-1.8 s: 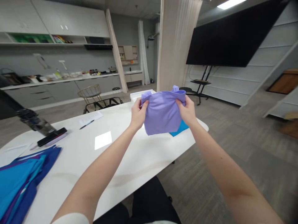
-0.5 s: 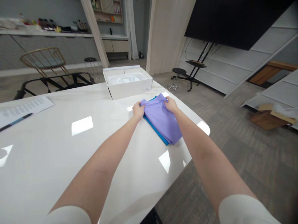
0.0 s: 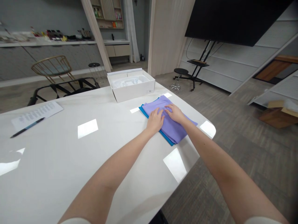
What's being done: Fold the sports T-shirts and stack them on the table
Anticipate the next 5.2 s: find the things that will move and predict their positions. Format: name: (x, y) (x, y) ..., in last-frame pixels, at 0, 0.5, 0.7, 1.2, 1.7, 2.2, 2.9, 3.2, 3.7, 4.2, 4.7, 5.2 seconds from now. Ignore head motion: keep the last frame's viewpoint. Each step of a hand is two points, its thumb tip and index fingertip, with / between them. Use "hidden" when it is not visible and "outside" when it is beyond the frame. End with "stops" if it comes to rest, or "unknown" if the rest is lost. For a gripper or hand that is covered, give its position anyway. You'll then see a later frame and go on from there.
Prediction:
left hand: (162, 116)/(163, 109) (171, 136)/(171, 127) (157, 140)/(158, 132) (28, 203)/(40, 195) unknown
right hand: (166, 110)/(165, 106) (180, 127)/(179, 121) (166, 132)/(165, 126) (42, 191)/(45, 190) outside outside (96, 127)/(98, 129) (109, 125)/(111, 127) (113, 137)/(118, 138) (93, 152)/(92, 154) (56, 195)/(59, 190) (41, 199)/(56, 190)

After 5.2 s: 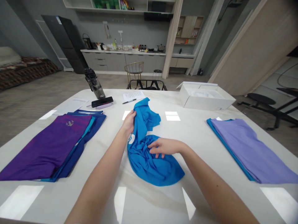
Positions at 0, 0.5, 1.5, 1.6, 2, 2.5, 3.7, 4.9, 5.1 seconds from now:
bright blue sports T-shirt with white logos: (148, 148) (148, 151) (141, 169) (139, 171) (143, 168) (148, 161) (159, 166) (156, 165) (152, 160)
left hand: (138, 111)/(138, 110) (133, 110)/(139, 111) (120, 123)/(123, 119) (119, 121)/(120, 118) (134, 123)/(132, 117) (123, 112)/(130, 109) (140, 131)/(139, 128) (141, 112)/(140, 112) (141, 125)/(141, 125)
right hand: (149, 149)/(149, 149) (148, 117)/(149, 121) (141, 138)/(142, 138) (144, 138)/(144, 137) (155, 122)/(155, 125) (168, 130)/(169, 128) (179, 129)/(181, 135) (174, 119)/(176, 117) (168, 130)/(169, 129)

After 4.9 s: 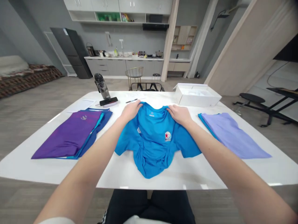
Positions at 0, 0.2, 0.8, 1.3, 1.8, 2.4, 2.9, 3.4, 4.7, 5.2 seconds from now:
bright blue sports T-shirt with white logos: (154, 138) (152, 144) (153, 131) (153, 123) (152, 128) (152, 135) (153, 135) (154, 142) (153, 143) (153, 134)
left hand: (142, 105)/(141, 106) (142, 118)/(142, 118) (143, 103)/(143, 100) (152, 128)/(153, 124) (151, 157)/(155, 151) (119, 146)/(127, 142) (138, 164)/(139, 163) (135, 161)/(131, 159) (134, 108)/(132, 109) (133, 101)/(131, 101)
right hand: (167, 110)/(169, 110) (165, 122)/(166, 121) (160, 103)/(161, 101) (154, 129)/(154, 129) (157, 145)/(156, 145) (190, 146)/(187, 146) (171, 165)/(169, 168) (177, 161)/(180, 164) (169, 109)/(171, 109) (171, 102)/(172, 102)

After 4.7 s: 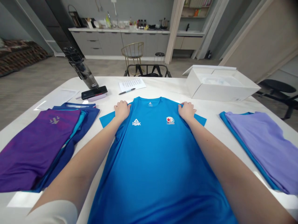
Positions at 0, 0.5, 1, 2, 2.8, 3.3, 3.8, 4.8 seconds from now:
bright blue sports T-shirt with white logos: (155, 152) (156, 140) (155, 137) (156, 142) (163, 140) (160, 139) (159, 144) (150, 141)
left hand: (130, 104)/(127, 105) (129, 93)/(126, 92) (142, 92)/(141, 92) (127, 100)/(119, 96) (175, 92)/(175, 91) (176, 93)/(177, 93) (158, 82)/(159, 86) (148, 90)/(147, 92)
right hand: (180, 105)/(182, 105) (182, 94)/(183, 94) (165, 93)/(166, 93) (178, 100)/(183, 97) (200, 102)/(200, 103) (198, 102)/(200, 106) (157, 88)/(159, 91) (165, 85)/(165, 86)

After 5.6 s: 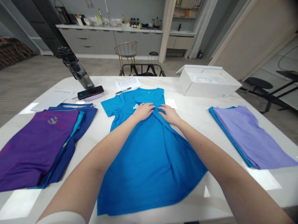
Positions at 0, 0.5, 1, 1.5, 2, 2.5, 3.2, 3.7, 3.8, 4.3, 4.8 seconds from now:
bright blue sports T-shirt with white logos: (148, 146) (147, 144) (145, 152) (142, 144) (142, 144) (143, 149) (137, 136) (144, 134) (146, 135) (146, 136) (149, 134)
left hand: (153, 111)/(156, 108) (167, 133)/(171, 131) (156, 147)/(162, 146) (153, 176)/(157, 175) (163, 196)/(165, 184) (126, 111)/(129, 109) (102, 100)/(104, 100) (139, 84)/(139, 86) (142, 88)/(143, 90) (136, 94)/(135, 95) (141, 89)/(140, 88)
right hand: (159, 113)/(158, 110) (185, 153)/(185, 150) (177, 201)/(170, 188) (171, 211)/(172, 204) (171, 193)/(173, 191) (143, 114)/(143, 115) (122, 95)/(123, 96) (139, 86)/(139, 89) (146, 86)/(146, 93) (147, 94)/(148, 94) (149, 95)/(153, 96)

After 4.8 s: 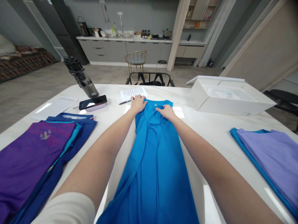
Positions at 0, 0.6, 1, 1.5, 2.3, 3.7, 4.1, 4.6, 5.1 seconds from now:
bright blue sports T-shirt with white logos: (153, 156) (153, 159) (153, 172) (155, 178) (156, 196) (157, 183) (159, 180) (159, 176) (157, 136)
left hand: (146, 101)/(146, 99) (148, 105)/(149, 103) (151, 127)/(152, 122) (145, 160)/(141, 154) outside outside outside outside (142, 119)/(140, 121)
right hand: (156, 108)/(160, 108) (161, 112)/(164, 107) (159, 122)/(160, 118) (152, 152)/(150, 147) (147, 180)/(144, 172) outside outside outside (171, 123)/(176, 127)

